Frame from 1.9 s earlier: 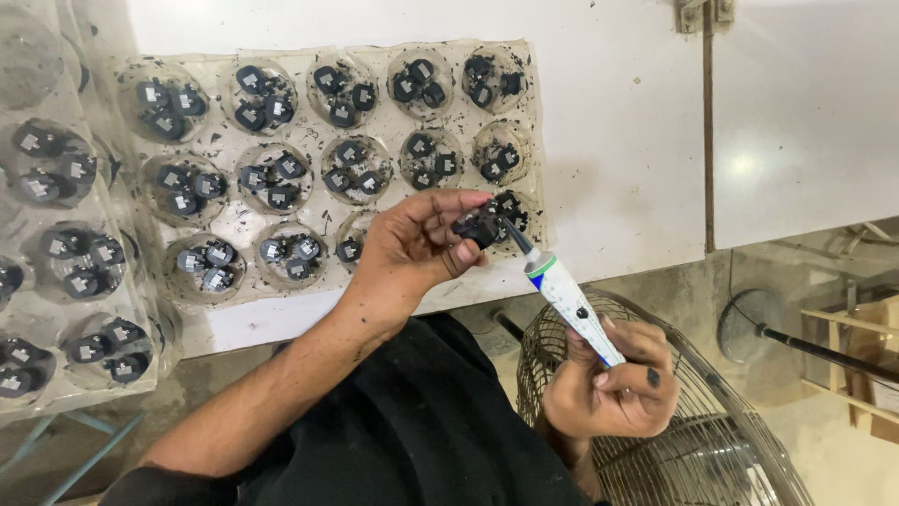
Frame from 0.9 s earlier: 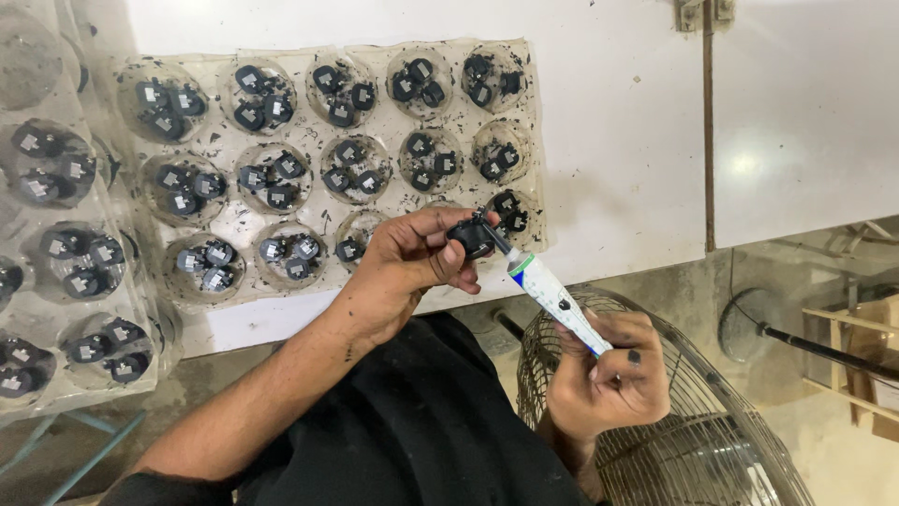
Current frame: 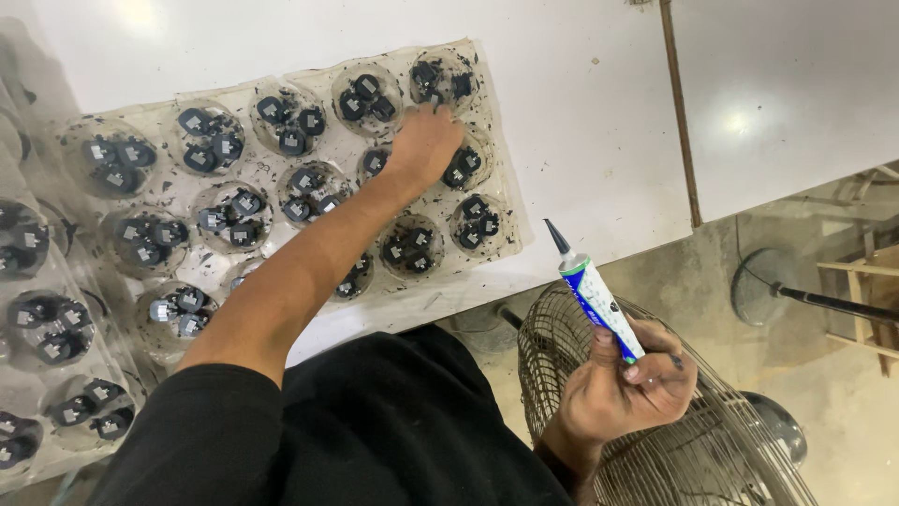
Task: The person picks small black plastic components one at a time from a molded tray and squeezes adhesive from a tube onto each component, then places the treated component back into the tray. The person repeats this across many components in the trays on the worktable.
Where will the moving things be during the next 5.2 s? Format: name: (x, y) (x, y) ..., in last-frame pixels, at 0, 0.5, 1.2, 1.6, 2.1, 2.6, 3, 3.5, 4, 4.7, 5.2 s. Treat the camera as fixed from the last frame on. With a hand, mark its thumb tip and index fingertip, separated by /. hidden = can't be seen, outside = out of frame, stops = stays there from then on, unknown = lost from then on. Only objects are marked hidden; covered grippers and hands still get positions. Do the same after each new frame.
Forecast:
white and blue adhesive tube: (596, 301) (600, 286) (609, 294) (541, 267) (393, 325) (314, 371) (283, 382) (272, 379) (267, 388) (280, 385) (264, 386)
small black plastic component: (454, 177) (454, 177) (455, 162) (361, 197) (231, 275) (128, 332) (97, 337) (110, 338) (110, 334) (150, 346) (147, 355)
left hand: (444, 141)/(446, 137) (455, 160)/(451, 135) (468, 180)/(452, 147) (384, 213)/(382, 174) (265, 298)/(229, 230) (151, 355)/(104, 306) (117, 362)/(65, 312) (142, 367)/(85, 308) (142, 364)/(88, 303) (140, 370)/(157, 311) (129, 382)/(168, 323)
right hand: (605, 327)/(633, 368) (611, 317)/(636, 353) (620, 324)/(645, 357) (558, 298)/(590, 312) (411, 349)/(461, 388) (332, 394)/(383, 438) (301, 405)/(349, 454) (304, 397)/(335, 459) (298, 405)/(331, 471) (297, 404)/(339, 458) (285, 405)/(328, 469)

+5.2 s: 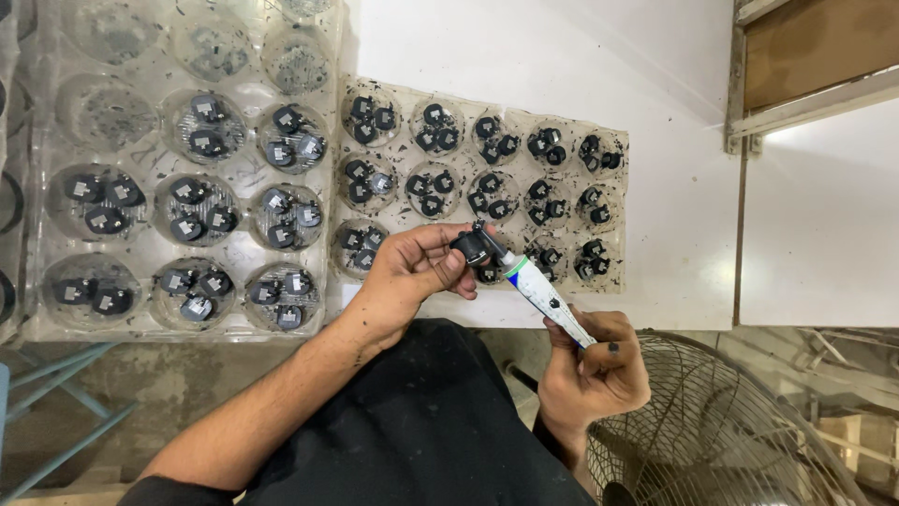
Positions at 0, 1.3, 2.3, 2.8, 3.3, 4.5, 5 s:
white and blue adhesive tube: (542, 295) (720, 319) (720, 318) (715, 316) (704, 327) (584, 285) (564, 317)
small black plastic component: (472, 247) (586, 222) stops
small black plastic component: (555, 155) (555, 155) (555, 155) (555, 155) hidden (481, 224) (477, 246)
left hand: (465, 259)/(484, 233) (578, 238)/(566, 219) (577, 236)/(554, 220) (572, 200)/(561, 188) (534, 161)/(541, 159) (486, 246)/(482, 200) (477, 271)/(480, 218)
right hand: (554, 313)/(585, 363) (730, 338)/(752, 378) (729, 336)/(749, 368) (725, 336)/(743, 367) (714, 346)/(734, 377) (592, 307)/(629, 327) (576, 330)/(615, 369)

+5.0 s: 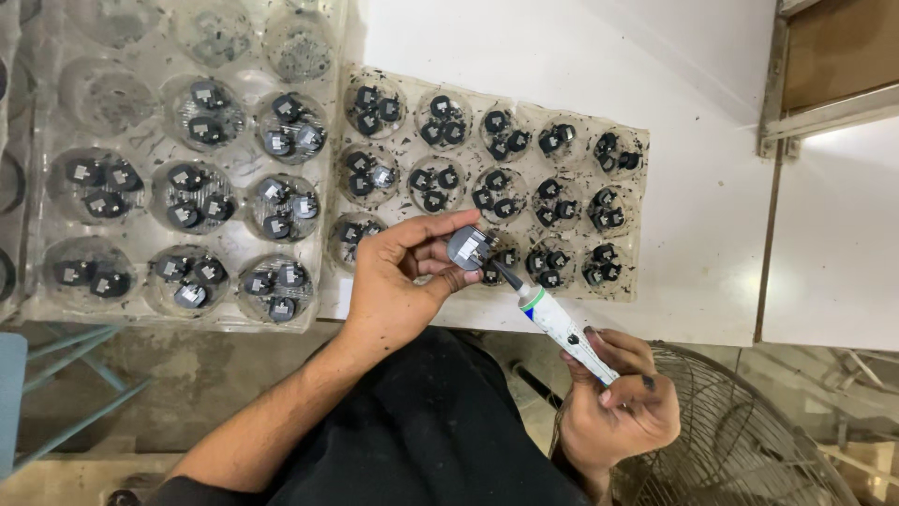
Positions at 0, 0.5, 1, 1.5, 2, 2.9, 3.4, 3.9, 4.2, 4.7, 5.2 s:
white and blue adhesive tube: (559, 327) (537, 334) (538, 338) (534, 336) (577, 322) (543, 325) (545, 326) (650, 323) (678, 334) (674, 322) (678, 314)
small black plastic component: (469, 247) (453, 258) (453, 261) (448, 255) (464, 264) (470, 266) (473, 263) (501, 205) (554, 166) (572, 162) (569, 159)
left hand: (468, 274)/(473, 218) (458, 285)/(465, 227) (462, 290)/(469, 230) (460, 286)/(465, 229) (463, 280)/(480, 245) (459, 273)/(493, 259) (462, 267)/(496, 257) (498, 230)/(496, 192) (538, 183)/(544, 158) (545, 174)/(555, 159) (542, 171)/(558, 153)
right hand: (571, 342)/(609, 388) (557, 343)/(588, 396) (562, 348)/(589, 403) (560, 350)/(586, 404) (594, 346)/(634, 357) (563, 339)/(587, 399) (565, 339)/(591, 395) (661, 338)/(688, 388) (692, 351)/(720, 396) (685, 343)/(717, 380) (687, 332)/(717, 365)

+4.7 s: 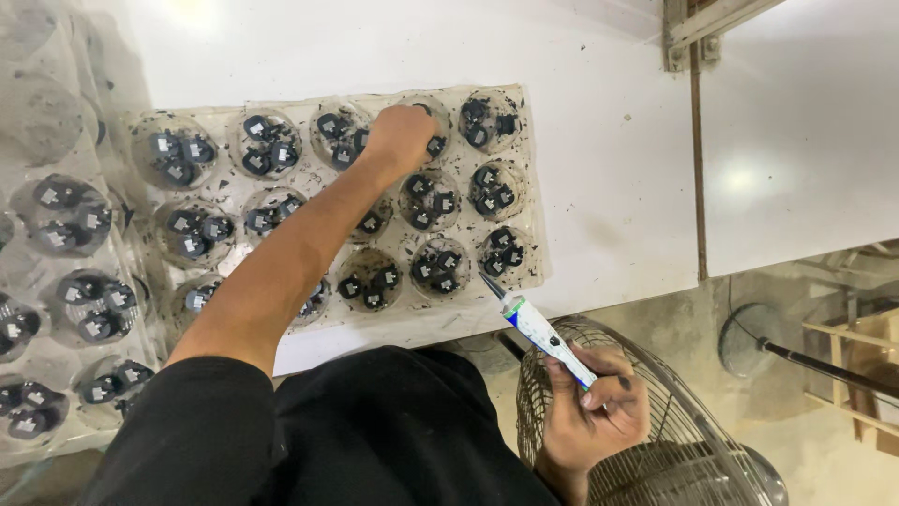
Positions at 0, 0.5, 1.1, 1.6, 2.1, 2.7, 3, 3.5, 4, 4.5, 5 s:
white and blue adhesive tube: (542, 333) (551, 318) (551, 318) (532, 303) (478, 352) (442, 379) (442, 384) (471, 390) (461, 391) (455, 385) (542, 353)
small black plastic component: (421, 111) (429, 105) (438, 97) (392, 197) (351, 284) (308, 328) (304, 330) (332, 346) (348, 352) (338, 353) (398, 133)
left hand: (424, 159)/(432, 139) (420, 156)/(434, 130) (424, 103)/(426, 87) (399, 218)/(385, 172) (379, 302)/(368, 244) (347, 333)/(340, 273) (346, 335)/(339, 275) (356, 345)/(363, 292) (363, 352)/(384, 303) (347, 341)/(384, 306) (412, 144)/(391, 125)
right hand: (555, 356)/(592, 394) (562, 338)/(596, 371) (564, 339)/(597, 369) (537, 327)/(577, 355) (491, 362)/(530, 418) (468, 388)/(498, 460) (469, 396)/(495, 462) (477, 400)/(509, 470) (480, 401)/(510, 476) (481, 396)/(511, 467) (550, 369)/(579, 423)

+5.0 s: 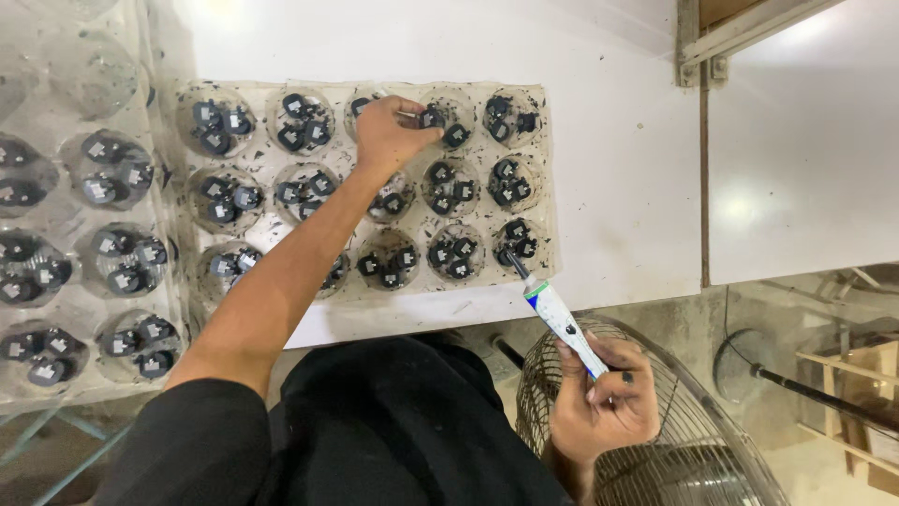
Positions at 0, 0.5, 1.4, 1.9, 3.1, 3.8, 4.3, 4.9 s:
white and blue adhesive tube: (560, 323) (577, 313) (602, 298) (560, 308) (452, 357) (473, 350) (472, 355) (476, 344)
small black plastic component: (430, 118) (454, 106) stops
small black plastic component: (497, 107) (497, 107) (478, 165) (462, 216) (360, 272) (378, 276) (392, 294) (391, 291)
left hand: (438, 134)/(420, 115) (461, 121)/(425, 127) (501, 109)/(503, 95) (477, 244)/(473, 185) (365, 305)/(361, 243) (379, 302)/(381, 249) (380, 312)/(400, 272) (374, 300)/(409, 269)
right hand: (567, 339)/(594, 390) (584, 332)/(610, 374) (604, 317)/(629, 347) (571, 322)/(603, 371) (472, 361)/(506, 435) (485, 360)/(519, 428) (495, 363)/(521, 438) (500, 360)/(532, 425)

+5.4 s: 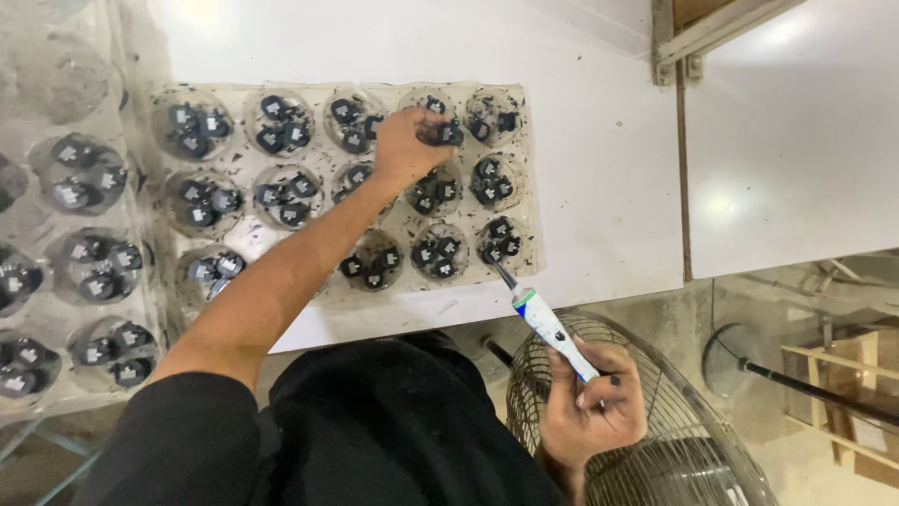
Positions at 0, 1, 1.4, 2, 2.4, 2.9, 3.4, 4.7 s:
white and blue adhesive tube: (549, 329) (580, 329) (570, 311) (464, 350) (416, 364) (397, 367) (390, 362) (412, 344)
small black plastic component: (447, 134) (482, 103) stops
small black plastic component: (479, 128) (467, 161) (461, 178) (338, 272) (286, 301) (268, 305) (266, 291) (311, 294)
left hand: (452, 150)/(443, 122) (480, 147)/(468, 135) (473, 198)/(456, 155) (366, 294)/(347, 232) (303, 316)/(294, 261) (298, 328)/(284, 266) (298, 319)/(285, 255) (314, 306)/(329, 265)
right hand: (557, 346)/(585, 399) (587, 345)/(611, 376) (574, 333)/(607, 365) (478, 358)/(508, 417) (437, 372)/(460, 434) (423, 373)/(449, 441) (412, 369)/(441, 436) (432, 357)/(469, 419)

